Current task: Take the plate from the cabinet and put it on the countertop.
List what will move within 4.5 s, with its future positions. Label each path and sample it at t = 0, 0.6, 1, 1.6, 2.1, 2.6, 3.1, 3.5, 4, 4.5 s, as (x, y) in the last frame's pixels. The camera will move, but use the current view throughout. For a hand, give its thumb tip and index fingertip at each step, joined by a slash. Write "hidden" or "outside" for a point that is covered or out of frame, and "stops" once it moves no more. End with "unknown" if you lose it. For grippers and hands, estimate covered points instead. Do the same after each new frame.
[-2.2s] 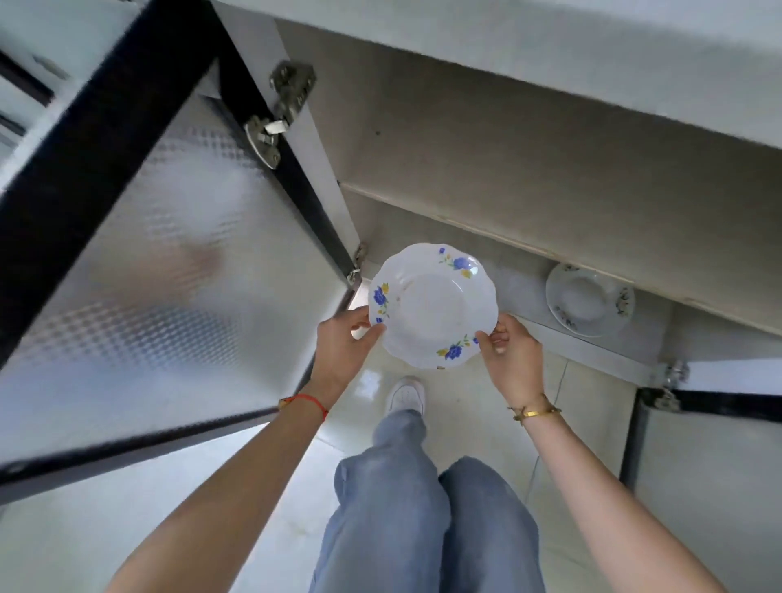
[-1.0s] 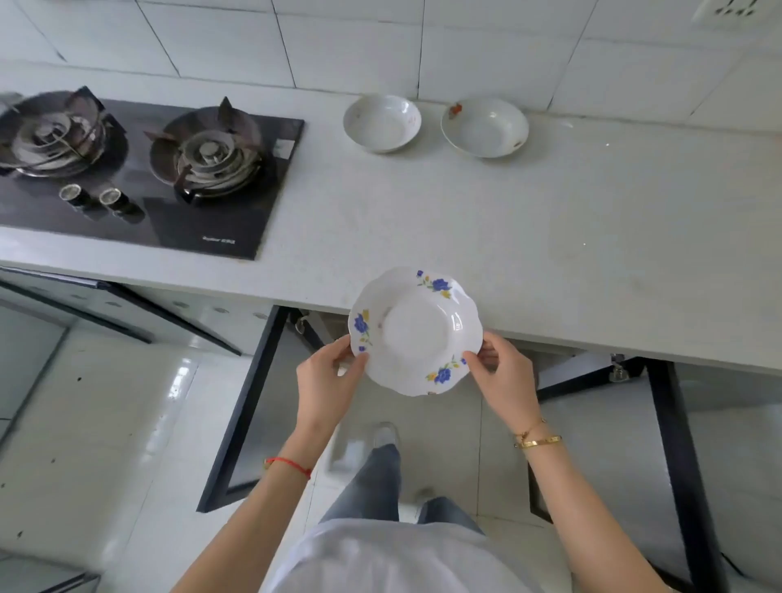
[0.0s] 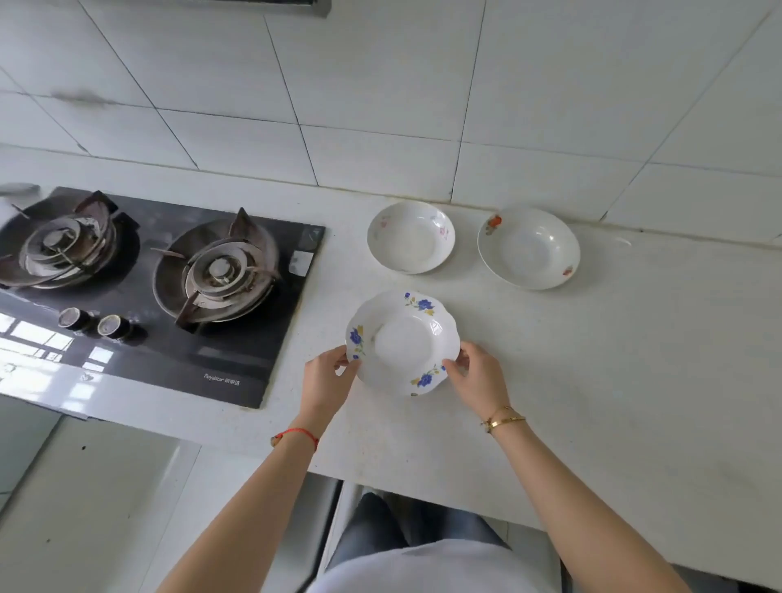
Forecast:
scalloped white plate with blue flowers: (402, 342) (392, 330) stops
left hand: (357, 359)/(360, 350) (352, 344)/(349, 335) (338, 345)/(333, 325) (334, 419)/(340, 387) (362, 547)/(373, 510) outside outside outside (509, 584)/(511, 562) (481, 484)/(480, 473)
right hand: (445, 361)/(451, 359) (431, 346)/(438, 343) (456, 353)/(466, 333) (518, 463)/(528, 432) outside outside outside outside outside/(641, 592) (550, 503)/(556, 492)

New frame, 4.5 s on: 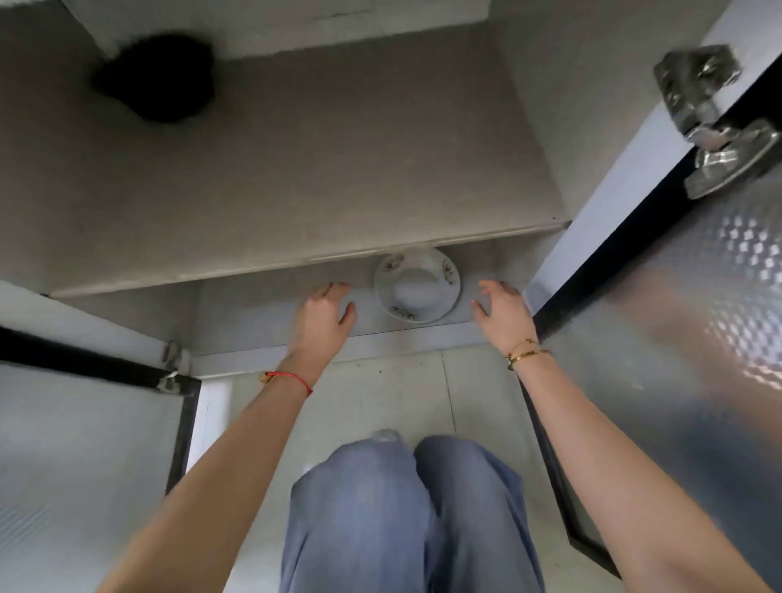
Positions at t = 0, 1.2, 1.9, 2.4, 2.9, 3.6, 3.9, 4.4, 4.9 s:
round white plate with pink flowers and dark leaves: (417, 285) (415, 288) (397, 338) (357, 439) hidden hidden outside outside outside
left hand: (349, 307)/(347, 294) (381, 302)/(374, 299) (352, 360)/(350, 352) (206, 525)/(196, 483) unknown
right hand: (473, 302)/(481, 286) (449, 300)/(452, 291) (443, 354)/(443, 338) (526, 508)/(514, 438) unknown

